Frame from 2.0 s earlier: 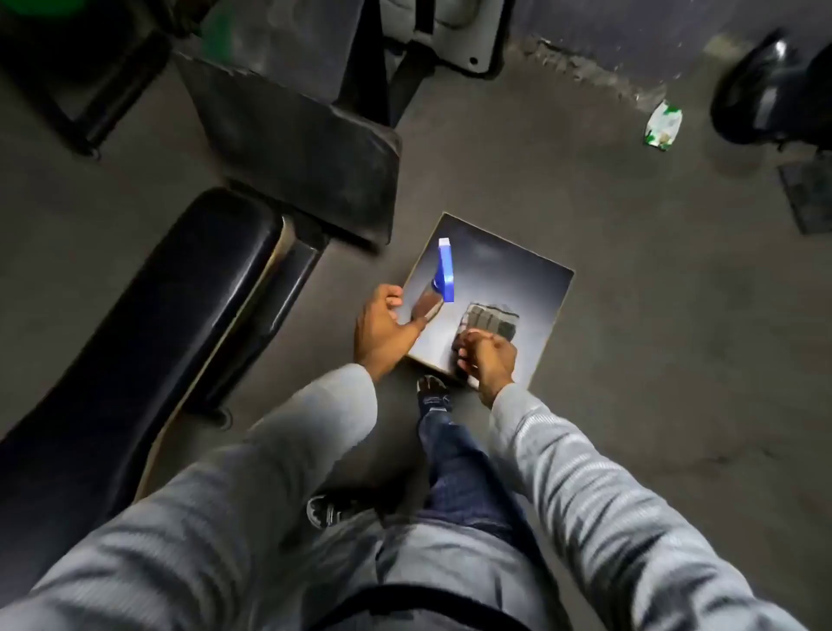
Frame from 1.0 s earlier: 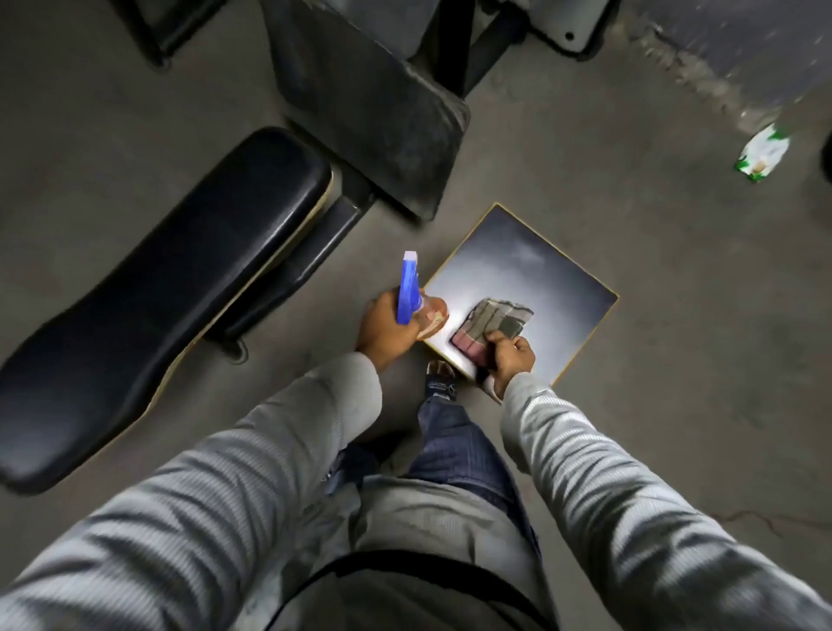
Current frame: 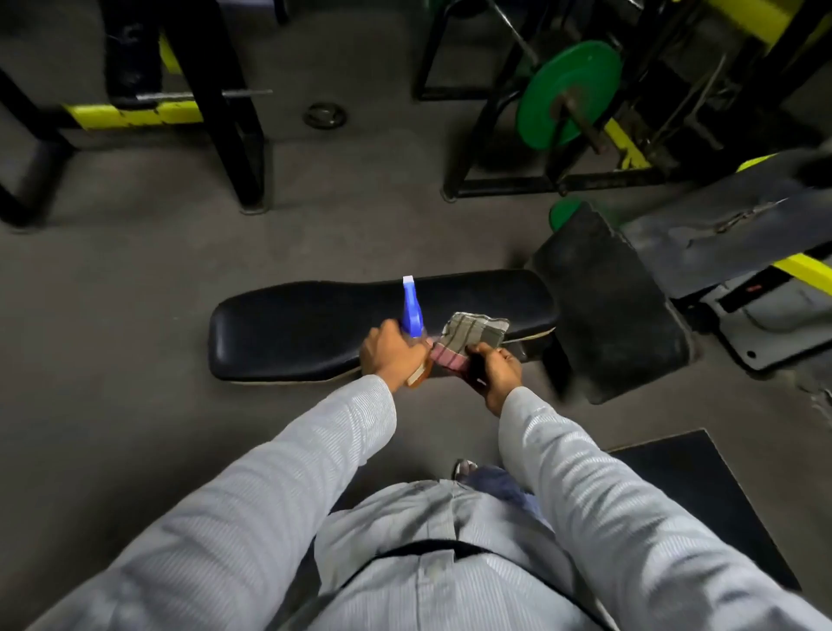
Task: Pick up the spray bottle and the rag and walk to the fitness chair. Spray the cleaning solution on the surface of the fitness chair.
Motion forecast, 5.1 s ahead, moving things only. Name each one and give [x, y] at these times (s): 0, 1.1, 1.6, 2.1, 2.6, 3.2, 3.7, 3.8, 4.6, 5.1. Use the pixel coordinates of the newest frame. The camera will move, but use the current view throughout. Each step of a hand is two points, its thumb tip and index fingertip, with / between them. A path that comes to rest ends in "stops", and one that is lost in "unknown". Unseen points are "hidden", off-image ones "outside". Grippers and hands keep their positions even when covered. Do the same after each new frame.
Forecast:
spray bottle with blue nozzle and orange liquid: [416, 333] [390, 274] [380, 268] [342, 259] [273, 224] [283, 301] [288, 303] [287, 302] [322, 295] [335, 300]
folded checked rag: [467, 341] [412, 322] [396, 324] [418, 315] stops
left hand: [429, 336]/[404, 335] [397, 274]/[393, 288] [384, 268]/[385, 277] [355, 279]/[350, 268] [299, 290]/[280, 271] [270, 329]/[241, 347] [272, 334]/[243, 351] [273, 335]/[243, 350] stops
right hand: [467, 351]/[475, 348] [418, 304]/[422, 306] [402, 308]/[409, 302] [345, 267]/[330, 245] [259, 223]/[258, 224] [264, 299]/[272, 303] [264, 299]/[274, 306] [263, 298]/[275, 306] [304, 288]/[310, 292] [317, 292]/[326, 300]

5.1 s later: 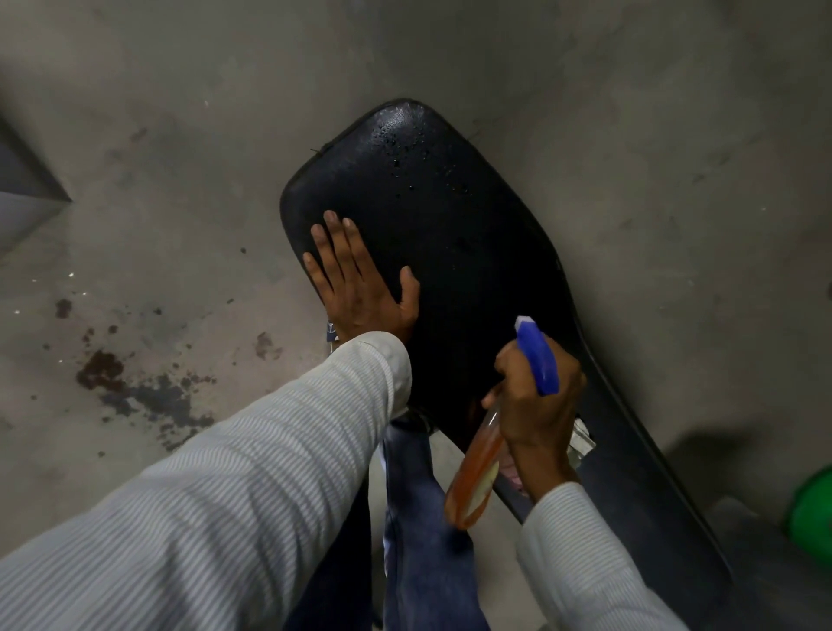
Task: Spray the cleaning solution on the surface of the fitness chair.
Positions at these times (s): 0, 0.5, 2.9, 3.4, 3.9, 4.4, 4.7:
spray bottle with blue nozzle and orange liquid: [504, 419] [516, 444] [396, 489] [425, 492] [450, 495] [428, 517] [453, 511]
left hand: [399, 268]/[338, 226] [399, 267]/[338, 224] [442, 342]/[436, 297] [441, 344]/[432, 299] [441, 348]/[435, 301] [401, 347]/[385, 302] [415, 346]/[398, 304]
right hand: [511, 351]/[502, 370] [523, 377]/[513, 396] [383, 429]/[380, 439] unknown

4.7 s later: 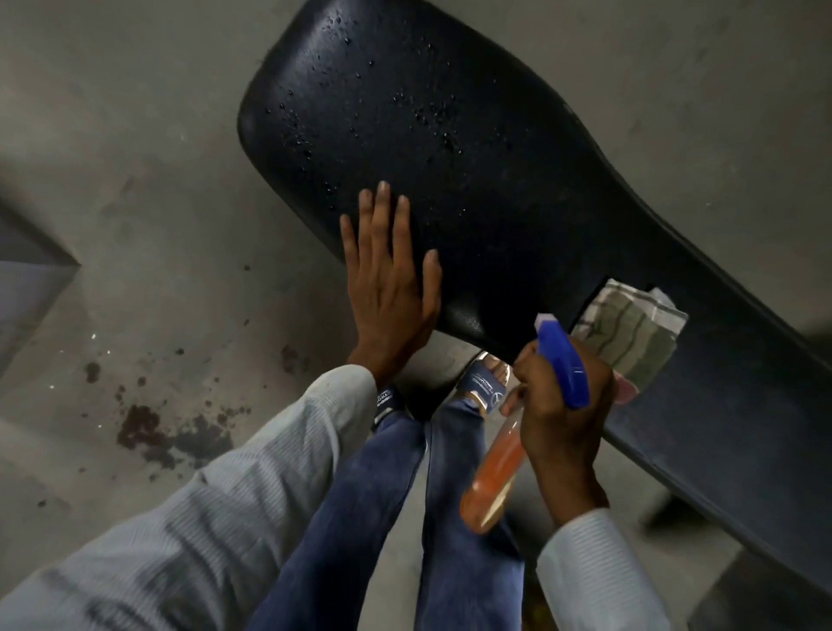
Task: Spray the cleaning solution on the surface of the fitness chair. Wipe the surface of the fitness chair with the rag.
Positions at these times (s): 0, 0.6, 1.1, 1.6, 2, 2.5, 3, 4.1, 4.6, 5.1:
spray bottle with blue nozzle and orange liquid: [526, 423] [522, 424] [559, 429] [542, 454] [626, 462] [743, 427] [745, 427] [795, 434] stops
folded checked rag: [630, 336] [630, 336] [630, 336] [630, 336] [675, 343] [798, 383] [798, 383] [693, 330] [565, 249] [527, 217]
left hand: [426, 248]/[392, 199] [475, 265]/[456, 215] [531, 273]/[522, 223] [540, 279]/[528, 228] [668, 339]/[661, 315] [813, 487]/[793, 420] [818, 456]/[812, 396] [521, 324]/[517, 283] [453, 277]/[435, 230] [436, 255]/[417, 208]
right hand: [533, 349]/[527, 376] [553, 350]/[546, 376] [630, 361]/[604, 384] [606, 393]/[588, 412] [787, 439]/[763, 433] outside outside [560, 336]/[610, 291] [523, 269]/[538, 223] [500, 239]/[510, 190]

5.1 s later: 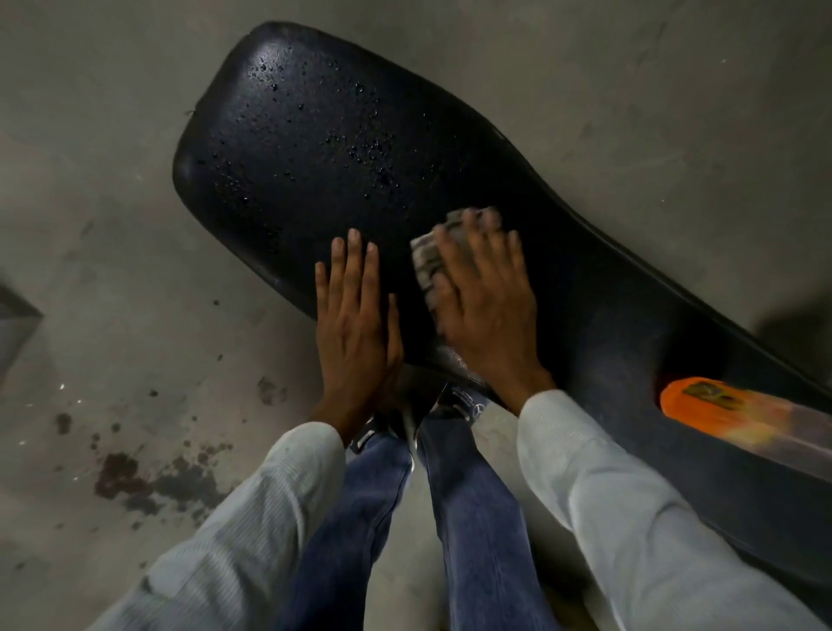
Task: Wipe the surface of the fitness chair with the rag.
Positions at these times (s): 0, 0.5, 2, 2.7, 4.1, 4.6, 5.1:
folded checked rag: [452, 258] [429, 232] [405, 146] [333, 183] [208, 93] [214, 37] [236, 54]
left hand: [383, 290]/[361, 246] [378, 283]/[359, 236] [350, 250]/[322, 208] [405, 243]/[371, 200] [309, 154]/[266, 108] [298, 103]/[259, 57] [315, 146]/[287, 86]
right hand: [444, 270]/[450, 221] [420, 251]/[425, 202] [405, 168]/[417, 124] [455, 166]/[448, 129] [415, 182]/[423, 120] [407, 194]/[410, 129] [408, 194]/[411, 129]

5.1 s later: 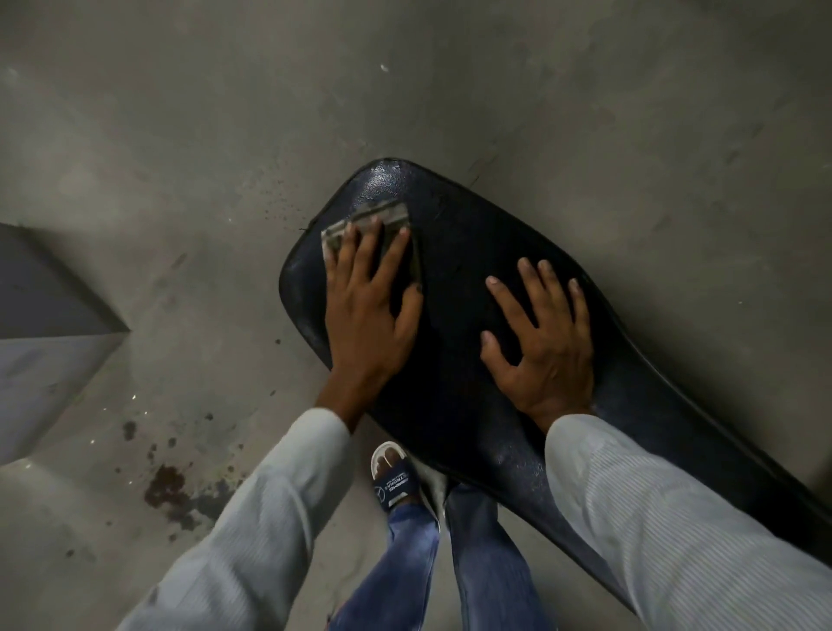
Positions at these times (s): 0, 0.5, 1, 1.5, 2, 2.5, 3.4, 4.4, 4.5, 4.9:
folded checked rag: [370, 250] [404, 277] [456, 281] [463, 309] [499, 382] [579, 395] [566, 394] [604, 456] [597, 460] [627, 496]
left hand: [410, 279]/[394, 226] [442, 322]/[434, 264] [488, 348]/[491, 283] [426, 340]/[409, 291] [417, 335]/[402, 289] [463, 358]/[442, 302] [518, 400]/[513, 348] [560, 426]/[564, 370] [560, 423]/[563, 369] [651, 499]/[644, 471]
right hand: [489, 326]/[502, 270] [514, 316]/[536, 268] [533, 312]/[537, 272] [425, 356]/[426, 302] [470, 396]/[486, 348] [556, 396]/[589, 357] [547, 417]/[566, 371] [582, 470]/[617, 428] [575, 474]/[604, 432] [710, 526]/[718, 503]

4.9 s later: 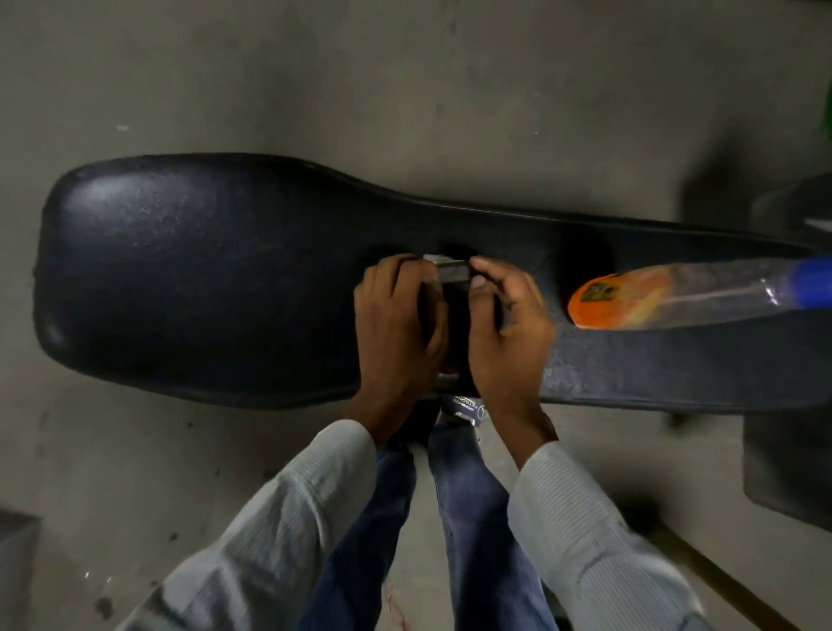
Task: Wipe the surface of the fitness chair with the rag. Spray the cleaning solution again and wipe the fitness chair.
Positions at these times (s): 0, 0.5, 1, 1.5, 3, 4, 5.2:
spray bottle with blue nozzle and orange liquid: [702, 291] [647, 259] [613, 275] [530, 403] [535, 446] [602, 417] [623, 445]
folded checked rag: [452, 312] [422, 313] stops
left hand: [438, 293]/[430, 278] [649, 342]/[630, 278] [667, 424]/[645, 399] [607, 538]/[585, 531] [557, 387]/[557, 351] [638, 387]/[638, 358] [692, 404]/[697, 372]
right hand: [484, 279]/[479, 258] [690, 359]/[686, 342] [781, 386]/outside [647, 401]/[650, 422] [630, 427]/[630, 451] [767, 417]/[756, 442] outside/[818, 483]

